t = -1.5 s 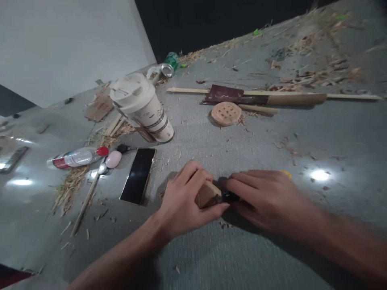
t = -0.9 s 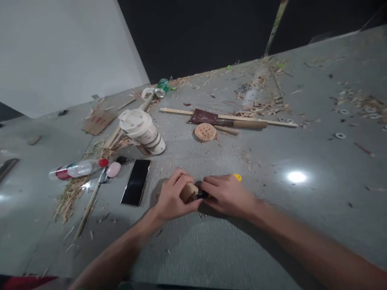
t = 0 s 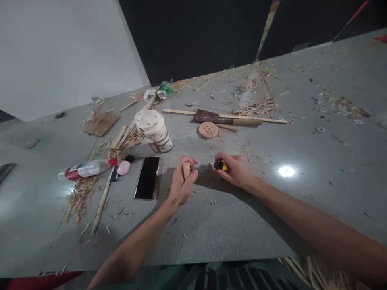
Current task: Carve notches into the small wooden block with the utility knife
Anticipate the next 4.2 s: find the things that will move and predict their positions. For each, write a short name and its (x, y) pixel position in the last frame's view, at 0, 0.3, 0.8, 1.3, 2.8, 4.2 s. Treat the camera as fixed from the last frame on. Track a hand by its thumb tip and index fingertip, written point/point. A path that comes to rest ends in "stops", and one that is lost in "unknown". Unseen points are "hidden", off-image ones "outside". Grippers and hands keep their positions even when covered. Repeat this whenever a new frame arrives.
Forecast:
small wooden block: (187, 170) (192, 173) (195, 194) (206, 232) (213, 196) (196, 194)
black and yellow utility knife: (224, 166) (209, 175) (208, 194) (220, 105) (225, 165) (245, 147)
left hand: (196, 172)/(192, 166) (196, 184)/(195, 166) (206, 207)/(198, 195) (211, 252)/(208, 218) (238, 222)/(224, 197) (211, 197)/(191, 187)
right hand: (210, 170)/(212, 162) (204, 186)/(203, 176) (205, 202)/(208, 190) (213, 128)/(213, 120) (229, 167)/(225, 155) (237, 159)/(242, 152)

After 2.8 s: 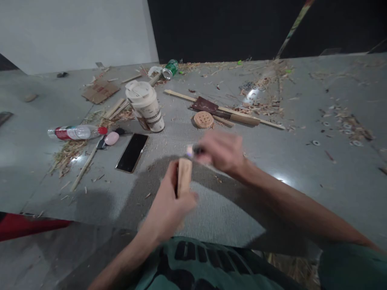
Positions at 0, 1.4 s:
small wooden block: (184, 177) (170, 172)
black and yellow utility knife: (202, 150) (222, 133)
left hand: (200, 204)/(196, 181) (182, 179)/(167, 165)
right hand: (202, 150)/(207, 142) (207, 140)/(220, 140)

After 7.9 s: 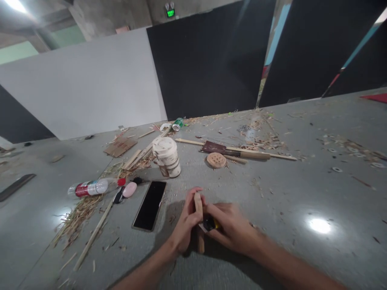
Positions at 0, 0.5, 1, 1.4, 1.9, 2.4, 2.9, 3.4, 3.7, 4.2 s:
small wooden block: (200, 219) (193, 214) (195, 210) (192, 207) (195, 210) (196, 212) (198, 214) (197, 212) (202, 210) (207, 205)
black and yellow utility knife: (211, 224) (208, 212) (205, 215) (207, 207) (211, 216) (212, 219) (212, 218) (211, 219) (217, 216) (226, 200)
left hand: (203, 212)/(202, 193) (203, 216)/(201, 206) (213, 218)/(202, 203) (206, 208)/(197, 203) (213, 218)/(201, 204) (216, 226)/(202, 205) (215, 226)/(204, 210) (214, 228)/(202, 202) (216, 235)/(206, 196) (198, 197)/(199, 203)
right hand: (208, 226)/(207, 224) (210, 217)/(206, 219) (207, 219)/(202, 216) (208, 211)/(202, 205) (207, 219)/(204, 215) (209, 224)/(205, 219) (209, 223)/(205, 219) (207, 224)/(206, 221) (205, 219)/(210, 218) (209, 199)/(218, 202)

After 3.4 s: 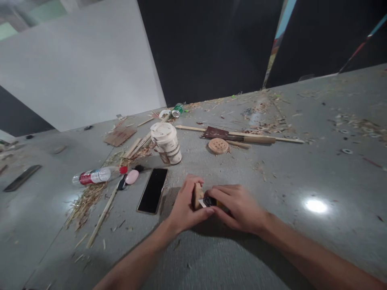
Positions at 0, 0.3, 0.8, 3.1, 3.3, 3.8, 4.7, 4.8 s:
small wooden block: (198, 196) (204, 194) (208, 190) (212, 197) (211, 193) (209, 186) (196, 181) (197, 181)
black and yellow utility knife: (213, 202) (218, 199) (228, 184) hidden (229, 184) (230, 183) (217, 184) (210, 194)
left hand: (215, 210)/(204, 186) (218, 216)/(208, 180) (200, 182)/(201, 188) (208, 204)/(220, 193) (206, 196)/(214, 186) (205, 192)/(205, 178) (204, 188)/(200, 185) (204, 191)/(200, 183)
right hand: (209, 207)/(208, 204) (207, 203)/(212, 201) (211, 184)/(220, 187) unknown

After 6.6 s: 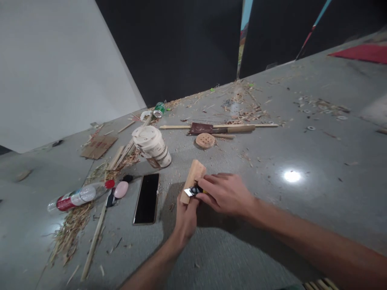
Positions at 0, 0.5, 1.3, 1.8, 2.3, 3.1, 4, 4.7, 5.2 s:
small wooden block: (193, 181) (187, 177) (202, 189) (197, 192) (199, 194) (195, 191) (191, 191) (204, 231) (189, 229)
black and yellow utility knife: (200, 189) (206, 179) (243, 143) (223, 174) (223, 184) (224, 182) (214, 200) (236, 236) (214, 226)
left hand: (201, 190)/(202, 190) (198, 183)/(195, 182) (208, 197)/(208, 212) (198, 193)/(203, 199) (188, 194)/(192, 181) (184, 185)/(180, 178) (200, 191)/(185, 175) (193, 211)/(189, 196) (179, 218)/(171, 204)
right hand: (195, 193)/(202, 191) (203, 180)/(207, 182) (234, 139)/(238, 149) (208, 178)/(215, 182) (206, 180)/(210, 183) (208, 187)/(205, 175) (211, 211)/(215, 201) (238, 265)/(239, 227) (214, 249)/(217, 212)

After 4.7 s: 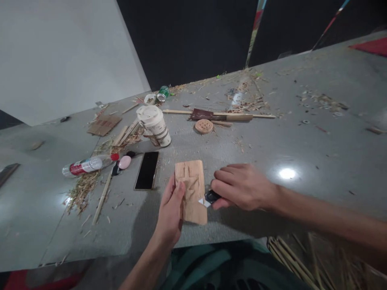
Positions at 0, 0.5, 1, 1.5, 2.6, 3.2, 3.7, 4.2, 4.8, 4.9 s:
small wooden block: (191, 192) (180, 192) (176, 196) (176, 195) (180, 197) (188, 201) (181, 202) stops
black and yellow utility knife: (215, 195) (200, 189) (199, 184) (197, 186) (204, 206) (207, 191) (202, 188) (201, 185) (200, 182) (200, 181)
left hand: (184, 175)/(182, 168) (172, 182)/(167, 174) (168, 185)/(167, 178) (168, 186)/(164, 180) (180, 184)/(178, 181) (185, 190)/(184, 182) (180, 190)/(178, 183) (180, 191)/(177, 182) (180, 190)/(179, 187) (180, 191)/(178, 187)
right hand: (211, 210)/(219, 191) (197, 202)/(205, 182) (192, 192)/(201, 178) (192, 197)/(200, 184) (199, 222)/(208, 205) (202, 206)/(210, 190) (196, 203)/(205, 185) (194, 199)/(204, 182) (194, 195)/(204, 181) (194, 194)/(204, 180)

